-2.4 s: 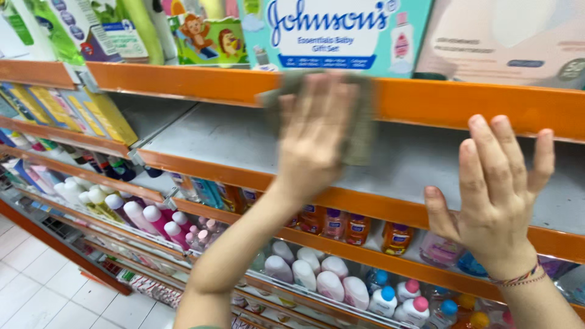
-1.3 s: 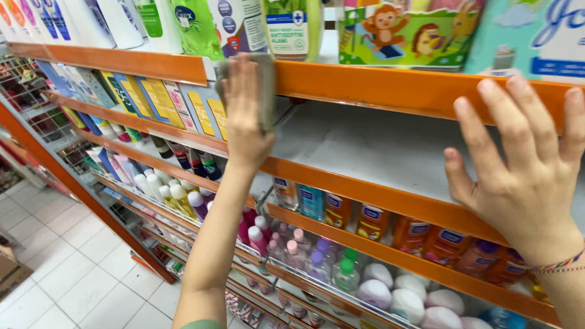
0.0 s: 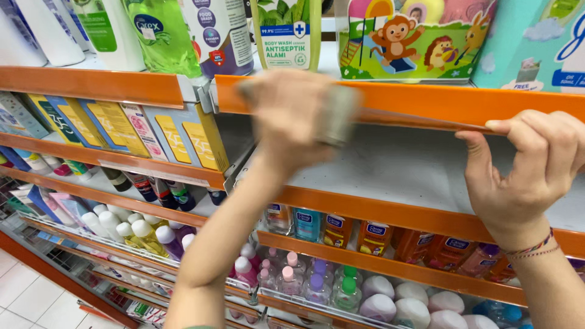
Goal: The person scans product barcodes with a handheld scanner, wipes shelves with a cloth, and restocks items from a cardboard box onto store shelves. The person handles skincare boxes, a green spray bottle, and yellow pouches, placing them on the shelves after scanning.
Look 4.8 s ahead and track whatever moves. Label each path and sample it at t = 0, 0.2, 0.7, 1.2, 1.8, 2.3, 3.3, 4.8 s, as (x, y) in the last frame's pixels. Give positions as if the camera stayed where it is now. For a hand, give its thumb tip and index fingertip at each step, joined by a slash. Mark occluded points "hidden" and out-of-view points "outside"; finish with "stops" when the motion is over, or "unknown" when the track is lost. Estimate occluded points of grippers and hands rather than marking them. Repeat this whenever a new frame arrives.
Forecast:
olive green cloth: (306, 110) (434, 125) (295, 105) outside outside outside outside (546, 227)
left hand: (341, 116)/(332, 83) (440, 126)/(462, 92) (330, 110)/(319, 80) outside outside unknown
right hand: (467, 136)/(498, 131) (479, 135)/(503, 130) (514, 129)/(517, 115) outside outside unknown

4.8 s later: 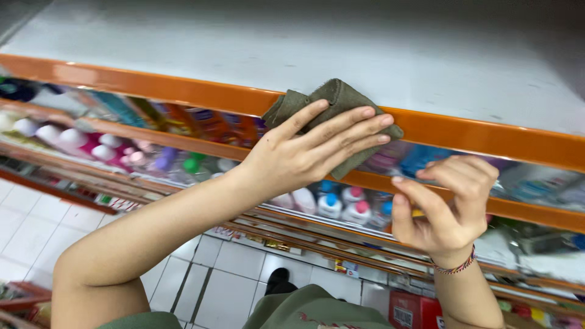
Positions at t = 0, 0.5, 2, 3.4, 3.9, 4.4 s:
olive green cloth: (334, 123) (179, 107) (47, 96) (330, 139) outside outside
left hand: (348, 151)/(382, 137) (198, 131)/(219, 108) (96, 112)/(73, 83) (345, 161)/(373, 127) outside outside
right hand: (401, 188)/(401, 182) (241, 164)/(228, 160) (227, 123)/(227, 121) (359, 193)/(370, 195) outside outside

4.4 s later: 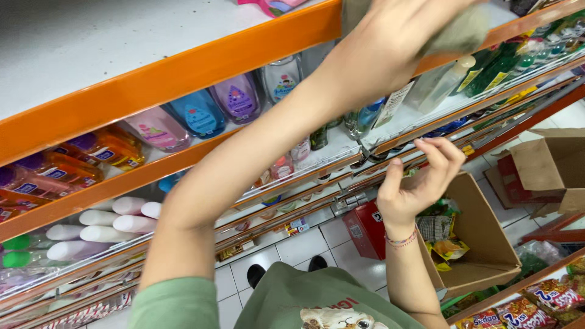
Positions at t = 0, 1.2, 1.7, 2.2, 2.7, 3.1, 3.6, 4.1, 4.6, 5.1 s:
olive green cloth: (425, 23) (319, 100) (227, 144) (78, 207) outside outside outside outside outside outside
left hand: (413, 61)/(443, 24) (321, 135)/(342, 104) (243, 177)/(256, 145) (108, 232)/(111, 195) outside outside outside outside outside outside
right hand: (397, 155)/(417, 141) (356, 150)/(362, 134) (299, 161)/(298, 147) (196, 194)/(185, 186) (81, 230)/(62, 226) (66, 217)/(30, 203) (86, 216)/(63, 216) (95, 213)/(61, 217) (92, 218)/(58, 218) (88, 222)/(59, 219)

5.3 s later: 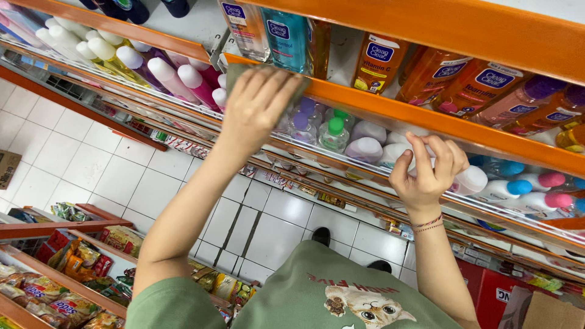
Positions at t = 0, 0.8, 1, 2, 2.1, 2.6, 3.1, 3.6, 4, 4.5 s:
olive green cloth: (265, 90) (404, 140) (499, 170) outside outside outside outside outside hidden hidden
left hand: (285, 98)/(291, 70) (440, 161)/(465, 135) (540, 191)/(575, 165) outside outside outside outside outside outside outside
right hand: (409, 153)/(408, 137) (459, 180)/(462, 168) (539, 224)/(551, 212) outside outside outside outside outside outside outside

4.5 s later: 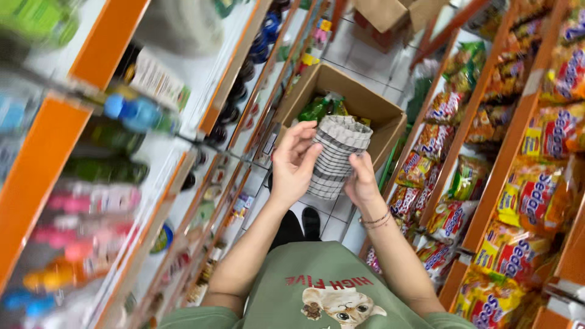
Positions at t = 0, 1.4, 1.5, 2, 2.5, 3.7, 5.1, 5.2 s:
right hand: (349, 154)/(339, 138) outside outside outside unknown

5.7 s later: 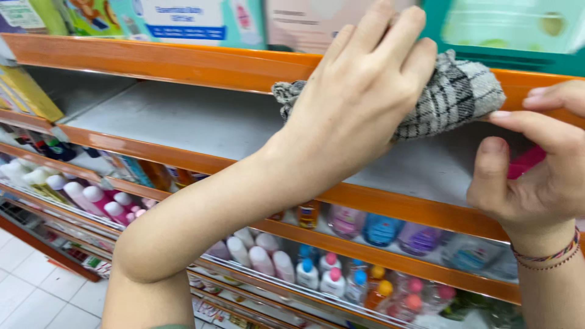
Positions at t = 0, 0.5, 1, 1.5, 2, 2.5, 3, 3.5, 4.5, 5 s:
gray plaid cloth: (402, 99) (214, 79) (108, 61) (7, 37) (98, 74) (82, 84) (30, 66) (120, 80) (95, 115) (98, 139)
left hand: (391, 87)/(413, 51) (214, 107)/(205, 49) (137, 89)/(84, 32) (48, 52)/outside (118, 77)/(112, 56) (92, 88)/(82, 64) (45, 82)/(9, 46) (128, 67)/(123, 41) (120, 117)/(100, 95) (130, 147)/(133, 131)
right hand: (489, 140)/(506, 118) (337, 103)/(329, 75) (218, 115)/(216, 82) (198, 115)/(196, 69) (207, 115)/(194, 64) (201, 108)/(187, 61) (221, 118)/(212, 71) (191, 94)/(162, 59) (177, 78)/(163, 50) (216, 159)/(207, 132)

